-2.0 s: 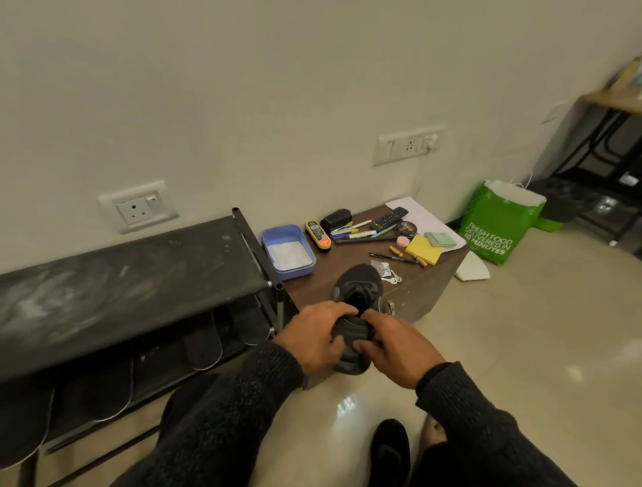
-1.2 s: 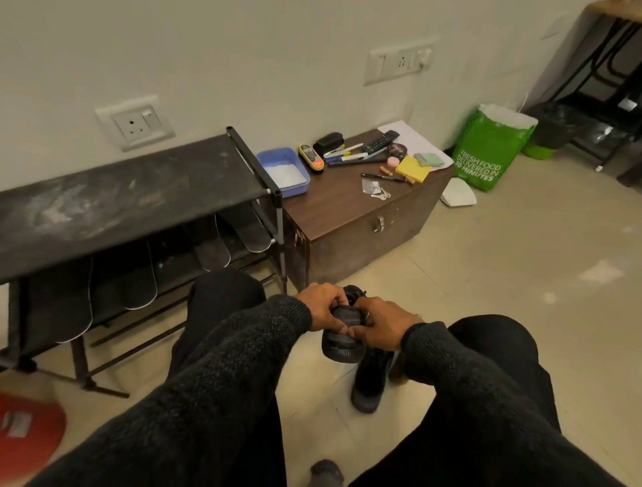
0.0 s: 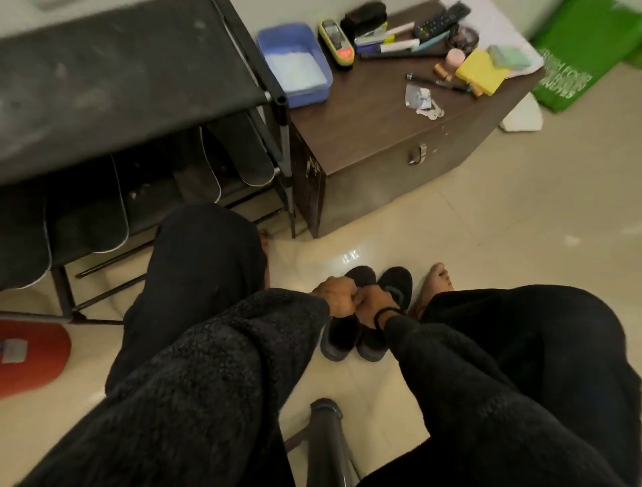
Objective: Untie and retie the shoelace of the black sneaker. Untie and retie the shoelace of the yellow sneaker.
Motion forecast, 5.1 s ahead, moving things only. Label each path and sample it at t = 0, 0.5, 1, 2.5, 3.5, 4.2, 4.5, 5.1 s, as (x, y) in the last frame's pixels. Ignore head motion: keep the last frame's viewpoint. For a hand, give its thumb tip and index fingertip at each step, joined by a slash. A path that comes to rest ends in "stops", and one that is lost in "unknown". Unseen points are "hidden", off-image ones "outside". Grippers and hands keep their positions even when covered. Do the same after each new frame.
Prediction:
yellow and grey sneaker: hidden hidden outside outside hidden (396, 144) (380, 106) (378, 93)
left hand: (358, 302)/(352, 296) (213, 236)/(220, 224) outside/(5, 423) outside outside (382, 136)/(376, 125) (375, 112)/(367, 100) (374, 88)/(380, 88)
right hand: (358, 305)/(354, 306) (230, 226)/(230, 234) outside/(9, 419) outside outside (403, 150)/(402, 113) (380, 119)/(388, 104) (389, 87)/(380, 87)

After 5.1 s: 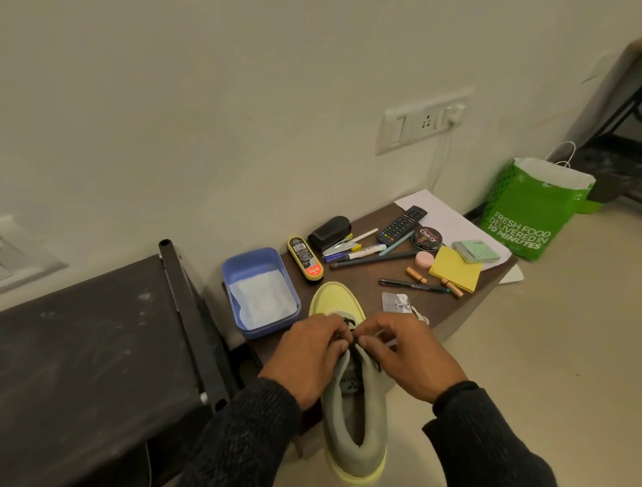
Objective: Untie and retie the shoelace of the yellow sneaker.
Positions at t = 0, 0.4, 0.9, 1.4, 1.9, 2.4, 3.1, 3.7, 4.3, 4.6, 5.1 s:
yellow and grey sneaker: (349, 377) (349, 378) (350, 376) (350, 376) (351, 375) (353, 374) (360, 367) (354, 368) (352, 367) (339, 362) (343, 372)
left hand: (345, 338)/(352, 340) (334, 327)/(344, 332) (338, 326)/(344, 331) (338, 321)/(346, 323) (336, 321)/(342, 323) (361, 331)/(358, 321) (355, 354)/(324, 355) (375, 358)/(333, 364) (345, 315)/(332, 364) (331, 325)/(316, 346) (334, 326)/(331, 329)
right hand: (362, 335)/(352, 337) (371, 330)/(361, 334) (361, 331)/(357, 336) (357, 329)/(353, 331) (355, 315)/(351, 315) (356, 322)/(349, 313) (365, 361)/(357, 346) (350, 356)/(351, 344) (351, 366)/(356, 341) (347, 372)/(354, 341) (350, 369)/(350, 346)

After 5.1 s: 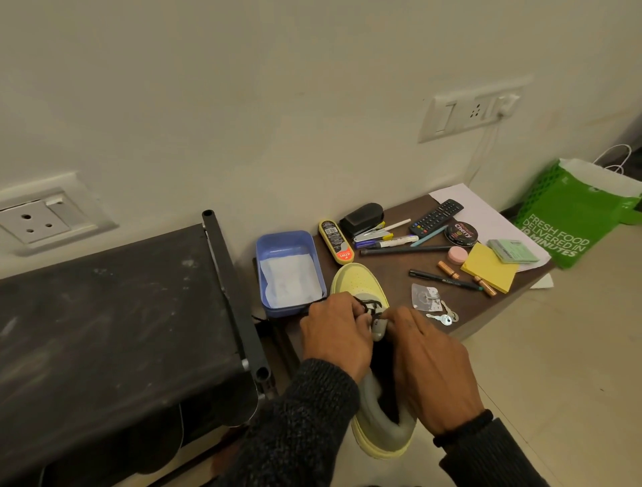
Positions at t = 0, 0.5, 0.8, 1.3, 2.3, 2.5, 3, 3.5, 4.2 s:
yellow and grey sneaker: (374, 355) (378, 357) (381, 357) (382, 358) (381, 355) (381, 363) (398, 451) outside outside
left hand: (368, 310)/(365, 313) (377, 306)/(367, 309) (394, 344)/(371, 310) (392, 323)/(390, 298) (322, 305)/(337, 306) (316, 273)/(341, 277) (401, 36)/(414, 67) unknown
right hand: (381, 353)/(383, 331) (394, 332)/(396, 309) (391, 332)/(384, 317) (393, 346)/(387, 307) (438, 326)/(444, 318) (474, 314)/(485, 309) outside outside outside

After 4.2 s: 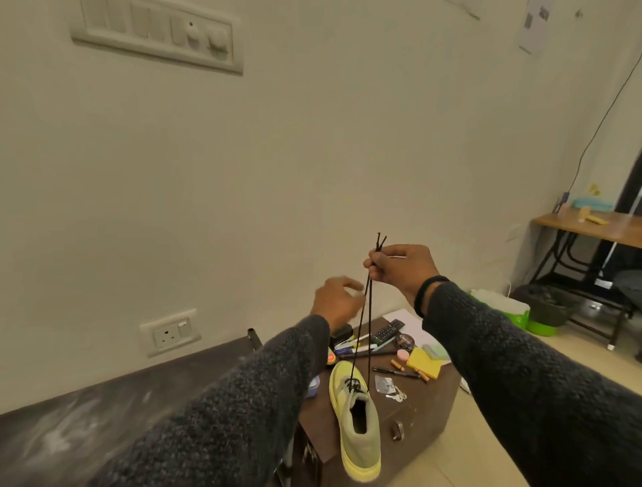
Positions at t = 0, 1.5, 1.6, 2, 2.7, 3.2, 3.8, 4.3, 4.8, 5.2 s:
yellow and grey sneaker: (355, 419) (354, 419) (354, 419) (355, 418) (354, 421) (354, 421) (356, 420) (356, 418) (359, 420) (342, 458)
left hand: (365, 293)/(363, 291) (365, 410)/(368, 404) (366, 411)/(365, 403) (364, 393)/(372, 396) (354, 423)/(354, 426) (353, 416)/(349, 423) (354, 410)/(348, 399) (358, 400)/(349, 383) (355, 415)/(360, 392) outside/(341, 443)
right hand: (374, 258)/(373, 257) (354, 392)/(354, 389) (358, 407)/(351, 400) (378, 415)/(373, 410) (363, 420)/(357, 419) (360, 414)/(360, 417) (359, 403)/(363, 378) (358, 421)/(362, 414) (367, 443)/(364, 426) (328, 476)/(329, 436)

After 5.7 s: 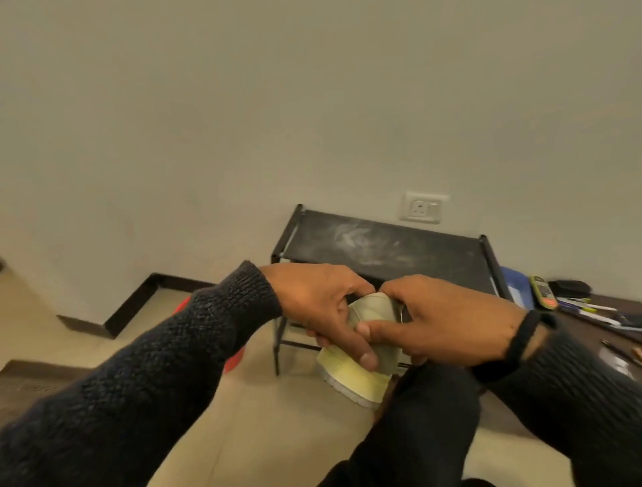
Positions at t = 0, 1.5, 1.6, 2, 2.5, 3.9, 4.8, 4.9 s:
yellow and grey sneaker: (365, 346) (246, 456) (246, 456) (246, 456) (246, 456) hidden hidden hidden
yellow and grey sneaker: hidden outside outside outside outside outside (626, 325) (625, 326)
right hand: (355, 331)/(368, 325) (185, 486)/(192, 475) outside outside (171, 468)/(181, 466) (610, 393)/(594, 352) outside outside

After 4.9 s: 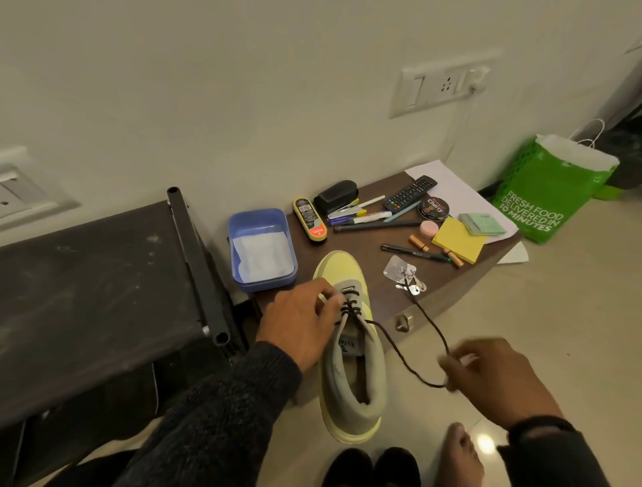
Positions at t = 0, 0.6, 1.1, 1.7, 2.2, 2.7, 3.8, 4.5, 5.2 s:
yellow and grey sneaker: (348, 343) (336, 333) (336, 334) (332, 325) (338, 322) (334, 326) (326, 317) (336, 312) (355, 310)
left hand: (345, 295)/(340, 301) (347, 307)/(351, 308) (344, 299)/(341, 303) (347, 295)/(349, 299) (349, 290)/(351, 293) (347, 285)/(341, 291) (341, 313)/(325, 320) (342, 320)/(336, 283) (340, 273)/(346, 278)
right hand: (438, 356)/(443, 365) (360, 309)/(354, 313) (367, 303)/(356, 302) (367, 297)/(362, 304) (365, 293)/(360, 296) (368, 286)/(356, 284) (344, 336)/(347, 319) (350, 300)/(366, 303) (377, 297)/(384, 288)

